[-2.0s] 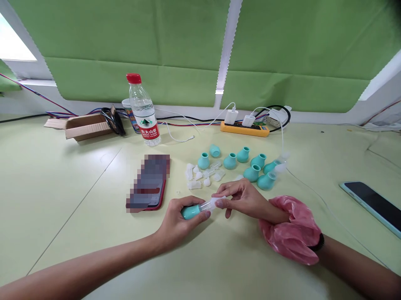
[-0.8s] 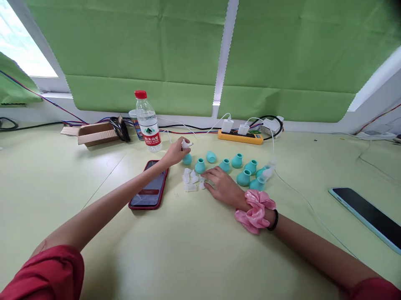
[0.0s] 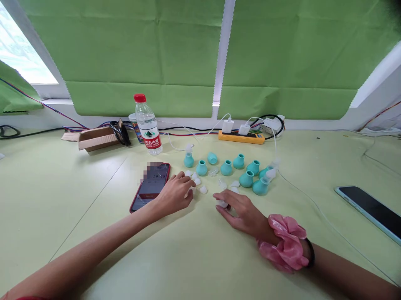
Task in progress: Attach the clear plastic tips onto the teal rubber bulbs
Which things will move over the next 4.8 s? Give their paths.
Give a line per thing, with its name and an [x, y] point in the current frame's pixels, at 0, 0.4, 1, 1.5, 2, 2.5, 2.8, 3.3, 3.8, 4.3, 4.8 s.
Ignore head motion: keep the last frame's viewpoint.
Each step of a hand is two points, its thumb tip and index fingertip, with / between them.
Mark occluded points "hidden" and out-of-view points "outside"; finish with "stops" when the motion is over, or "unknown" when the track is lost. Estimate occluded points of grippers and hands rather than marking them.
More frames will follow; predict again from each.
clear plastic connector tube: [222, 203] [219, 209] [217, 206] [217, 206] [219, 205] [220, 201] [218, 202] [218, 203] [216, 205] [216, 206] [212, 189]
left hand: [192, 191]/[196, 188] [200, 188]/[202, 187] [202, 191]/[201, 190] [212, 206]/[214, 204] [215, 203]/[217, 203] [214, 207]/[221, 198] [216, 206]/[217, 200] [218, 201]/[219, 202] [215, 199]/[213, 205] [216, 199]/[214, 206] [211, 196]/[205, 189]
right hand: [220, 206]/[212, 198] [219, 213]/[214, 209] [219, 210]/[216, 205] [221, 210]/[217, 207] [220, 209]/[221, 205] [222, 206]/[226, 206] [222, 208]/[225, 207] [223, 210]/[221, 212] [222, 211]/[219, 212] [221, 211]/[220, 213] [223, 173]/[224, 159]

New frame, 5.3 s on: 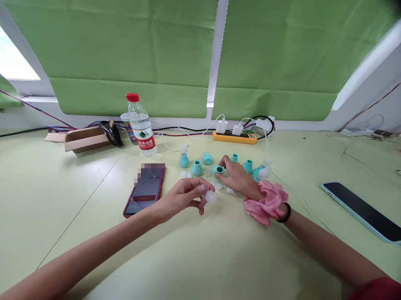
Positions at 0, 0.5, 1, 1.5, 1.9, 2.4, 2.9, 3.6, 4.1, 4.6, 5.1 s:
teal rubber bulb: [219, 172] [233, 196] [229, 204] [227, 216] [232, 209] [235, 208] [235, 212] [227, 189] [221, 169] stops
clear plastic connector tube: [209, 195] [211, 193] [210, 203] [208, 211] [220, 202] [222, 201] [222, 205] [218, 179] [221, 169] [224, 162] [224, 162]
translucent pointed tip: hidden hidden hidden hidden hidden [214, 198] [216, 199] [213, 173] [222, 155] [226, 157] [226, 157]
left hand: [211, 189]/[217, 194] [214, 195]/[213, 192] [217, 209]/[216, 203] [213, 219]/[217, 204] [201, 193]/[205, 188] [214, 197]/[212, 196] [217, 195]/[213, 200] [214, 172]/[211, 175] [224, 154]/[223, 153] [196, 178]/[193, 178] [187, 183]/[185, 187]
right hand: [219, 173]/[221, 167] [223, 199]/[224, 190] [221, 212]/[214, 196] [215, 231]/[211, 219] [220, 209]/[218, 207] [222, 207]/[216, 204] [222, 208]/[217, 209] [229, 194]/[227, 185] [224, 198]/[221, 188] [219, 191]/[220, 182] [217, 195]/[219, 192]

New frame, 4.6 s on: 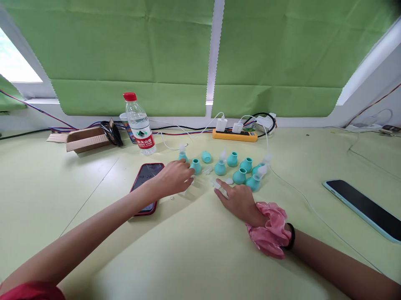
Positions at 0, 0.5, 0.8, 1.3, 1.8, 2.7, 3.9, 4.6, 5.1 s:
clear plastic connector tube: [215, 184] [213, 190] [207, 203] [208, 200] stops
left hand: [192, 177]/[190, 177] [184, 182]/[182, 185] [201, 203]/[204, 202] [202, 203]/[207, 201] [204, 199]/[206, 203] [203, 198]/[207, 199] [202, 200]/[200, 198] [205, 204]/[204, 201] [211, 199]/[207, 199]
right hand: [217, 190]/[218, 180] [215, 194]/[217, 191] [210, 207]/[210, 205] [210, 205]/[209, 205] [210, 205]/[209, 204] [209, 203]/[210, 202] [208, 201]/[211, 204] [208, 202]/[210, 206] [209, 205]/[208, 202]

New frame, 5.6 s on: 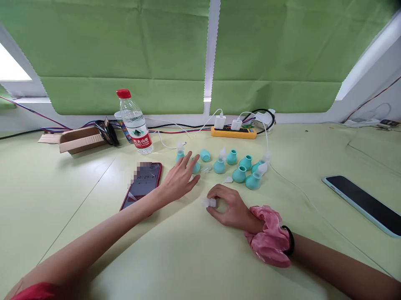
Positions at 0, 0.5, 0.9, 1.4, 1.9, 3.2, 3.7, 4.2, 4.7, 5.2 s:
teal rubber bulb: [196, 167] [198, 167] [203, 202] [200, 199] [199, 202] [193, 198] [192, 196] [196, 203] [195, 205] [202, 173]
clear plastic connector tube: [211, 203] [215, 201] [221, 183] [218, 191] [216, 198] [208, 194] [208, 192] [210, 200] [209, 201] [207, 163]
translucent pointed tip: hidden hidden hidden hidden hidden hidden [216, 188] [218, 198] [218, 199] [212, 156]
left hand: [198, 175]/[200, 156] [200, 172]/[206, 164] [205, 206]/[212, 190] [210, 202]/[212, 191] [214, 208]/[213, 200] [206, 199]/[204, 192] [208, 196]/[205, 192] [211, 205]/[210, 200] [211, 207]/[210, 202] [187, 169]/[190, 169]
right hand: [210, 206]/[208, 202] [217, 206]/[216, 208] [219, 192]/[215, 187] [217, 196]/[212, 191] [215, 201]/[220, 198] [212, 193]/[210, 185] [219, 192]/[215, 187] [223, 205]/[217, 201] [221, 207]/[216, 201] [211, 156]/[212, 159]

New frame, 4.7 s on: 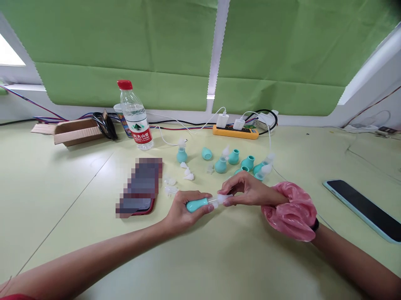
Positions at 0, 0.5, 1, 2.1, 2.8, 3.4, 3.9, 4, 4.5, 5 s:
teal rubber bulb: [197, 204] [206, 171] [202, 171] stops
clear plastic connector tube: [212, 201] [213, 161] hidden hidden hidden hidden hidden hidden hidden hidden
clear plastic connector tube: hidden hidden hidden [165, 175] [168, 176] [202, 201] [203, 199] stops
translucent pointed tip: [222, 199] [218, 154] [205, 154] stops
left hand: [214, 207]/[213, 201] [191, 166]/[194, 166] [186, 185]/[182, 178] [164, 178]/[167, 182] [168, 181]/[177, 181] [211, 207]/[209, 202] [208, 204]/[211, 200] [207, 204]/[210, 199] [207, 199]/[209, 200] [204, 204]/[208, 196]
right hand: [225, 207]/[219, 201] [218, 154]/[217, 157] [203, 157]/[204, 154] [167, 201]/[171, 191] [169, 202]/[171, 201] [212, 202]/[208, 202] [211, 201]/[205, 199] [211, 200]/[204, 199] [210, 200]/[206, 200] [211, 200]/[209, 199]

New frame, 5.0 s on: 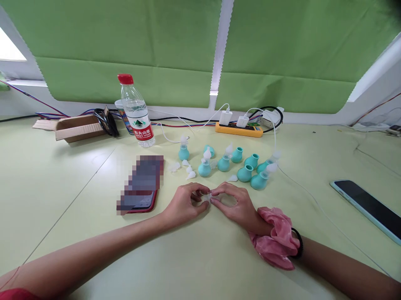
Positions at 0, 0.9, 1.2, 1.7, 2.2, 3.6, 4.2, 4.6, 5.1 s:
teal rubber bulb: [210, 151] [210, 151] [210, 151] [210, 151] [210, 151] [201, 213] [198, 216] [195, 211] [191, 208]
clear plastic connector tube: [207, 197] [209, 199] [210, 199] [215, 199] [219, 203] [221, 206] [216, 211] [211, 207] [206, 205]
translucent pointed tip: [233, 178] [233, 178] [233, 178] [233, 178] [233, 178] [233, 178] [233, 178] [229, 182] [223, 187]
left hand: [207, 203]/[210, 195] [209, 202]/[211, 198] [208, 203]/[211, 199] [210, 204]/[215, 201] [218, 143]/[221, 136] [207, 219]/[209, 209] [211, 221]/[209, 208] [208, 215]/[209, 205] [205, 214]/[204, 205]
right hand: [214, 200]/[211, 198] [214, 200]/[210, 200] [215, 200]/[210, 200] [214, 203]/[211, 197] [218, 209]/[217, 204] [222, 212]/[219, 202] [213, 216]/[212, 220] [219, 197]/[216, 185] [222, 190]/[222, 187]

